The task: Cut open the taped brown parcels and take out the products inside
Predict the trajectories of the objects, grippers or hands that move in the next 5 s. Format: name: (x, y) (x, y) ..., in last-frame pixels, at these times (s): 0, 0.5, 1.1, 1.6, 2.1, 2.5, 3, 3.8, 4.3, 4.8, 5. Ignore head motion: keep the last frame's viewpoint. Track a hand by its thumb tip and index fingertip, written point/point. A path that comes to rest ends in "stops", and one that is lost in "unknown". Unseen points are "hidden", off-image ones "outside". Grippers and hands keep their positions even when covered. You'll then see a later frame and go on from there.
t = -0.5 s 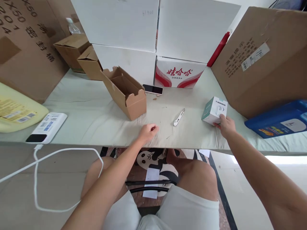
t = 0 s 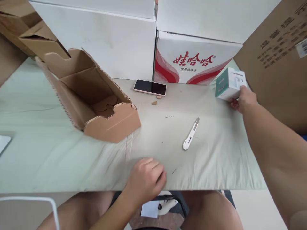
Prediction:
white and teal lint remover box: (237, 100) (225, 78) (225, 78) (225, 78) (225, 78) hidden hidden hidden hidden hidden hidden
brown cardboard parcel: (91, 96) (91, 96) (98, 103) (261, 104) (256, 89) (242, 67) (234, 70) (235, 70) stops
brown cardboard parcel: (42, 41) (42, 41) (42, 41) (42, 41) (42, 41) (42, 41) (42, 41) (43, 49) (28, 82) (136, 175) (142, 167)
left hand: (162, 170)/(157, 180) (160, 174)/(151, 187) (142, 204)/(134, 219) (142, 210)/(122, 229) (147, 195)/(134, 209) (146, 184)/(140, 197) (135, 224)/outside (102, 215)/(104, 225) (70, 185)/(56, 211) (66, 193)/(86, 148) (89, 198)/(91, 147)

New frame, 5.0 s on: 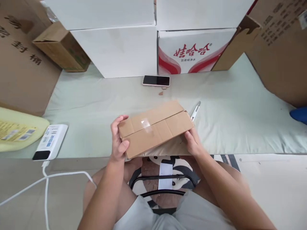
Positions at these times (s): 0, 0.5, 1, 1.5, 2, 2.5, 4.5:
brown cardboard parcel: (155, 129) (160, 129) (163, 135) (162, 139) (161, 139) (162, 138) (169, 134)
white utility knife: (196, 111) (192, 116) (234, 124) (201, 160) (203, 162) (204, 157) hidden
left hand: (128, 142)/(122, 120) (133, 139)/(128, 125) (137, 145)/(133, 130) (137, 148)/(137, 132) (137, 151)/(136, 133) (137, 151)/(136, 132) (137, 136)/(125, 129)
right hand: (188, 129)/(180, 116) (193, 123)/(192, 120) (236, 142)/(216, 128) (184, 158)/(171, 156) (180, 155)/(173, 156) (177, 145)/(173, 154) (199, 121)/(198, 116)

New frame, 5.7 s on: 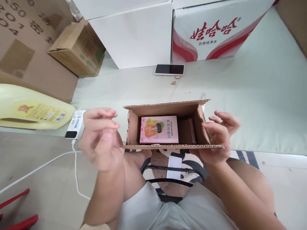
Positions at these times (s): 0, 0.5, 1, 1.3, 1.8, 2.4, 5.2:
brown cardboard parcel: (167, 127) (173, 127) (173, 125) (171, 125) (170, 124) (170, 122) (127, 87)
pink glass cup box: (159, 130) (164, 130) (167, 130) (168, 130) (170, 127) (171, 127) hidden
left hand: (111, 135)/(120, 132) (197, 138)/(183, 147) (189, 138)/(177, 134) (186, 139)/(165, 136) (182, 137)/(167, 137) (184, 136)/(167, 134) unknown
right hand: (229, 145)/(199, 126) (231, 143)/(218, 132) (223, 141)/(224, 139) (225, 139)/(226, 137) (222, 138)/(221, 135) (215, 133)/(229, 119) unknown

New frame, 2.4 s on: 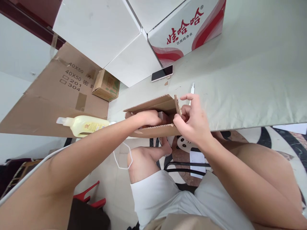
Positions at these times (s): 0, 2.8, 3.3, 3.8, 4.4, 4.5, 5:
brown cardboard parcel: (153, 116) (128, 99) stops
pink glass cup box: (159, 119) outside (167, 159) (143, 68) (240, 42) (238, 31) (218, 17)
left hand: (168, 125)/(158, 126) (135, 219)/(131, 190) (167, 167)/(169, 127) unknown

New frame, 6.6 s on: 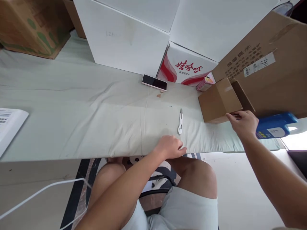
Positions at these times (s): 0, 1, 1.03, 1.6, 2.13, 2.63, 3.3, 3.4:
brown cardboard parcel: (223, 101) (207, 76) (207, 75) (165, 73) stops
brown cardboard parcel: (75, 18) (75, 18) (75, 18) (75, 18) (76, 37) (77, 44) (161, 127) (164, 125)
left hand: (183, 148)/(175, 154) (183, 148)/(175, 153) (183, 149)/(175, 153) (168, 145)/(154, 150) (155, 147)/(139, 148) (149, 138)/(135, 143) (116, 115)/(121, 101) (129, 116)/(133, 102)
right hand: (227, 114)/(230, 117) (207, 78)/(212, 75) (206, 80)/(211, 77) (129, 83)/(124, 73) (57, 44)/(58, 29) (56, 53)/(51, 33) (182, 136)/(177, 125) (183, 134)/(181, 125)

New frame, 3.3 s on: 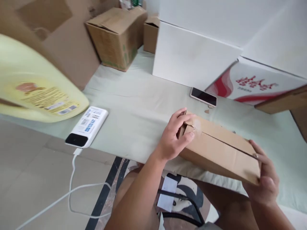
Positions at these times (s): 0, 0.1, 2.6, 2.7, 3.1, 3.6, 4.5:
brown cardboard parcel: (218, 149) (222, 146) (256, 164) (256, 164) (256, 164) (255, 164) (253, 164)
left hand: (190, 131)/(193, 116) (200, 133)/(204, 119) (256, 180)/(235, 153) (257, 180)/(234, 153) (257, 180)/(236, 154) (254, 181)/(235, 153) (253, 180)/(236, 155)
right hand: (259, 173)/(249, 155) (260, 169)/(254, 156) outside/(288, 184) outside/(291, 183) outside/(299, 185) outside/(294, 185) outside

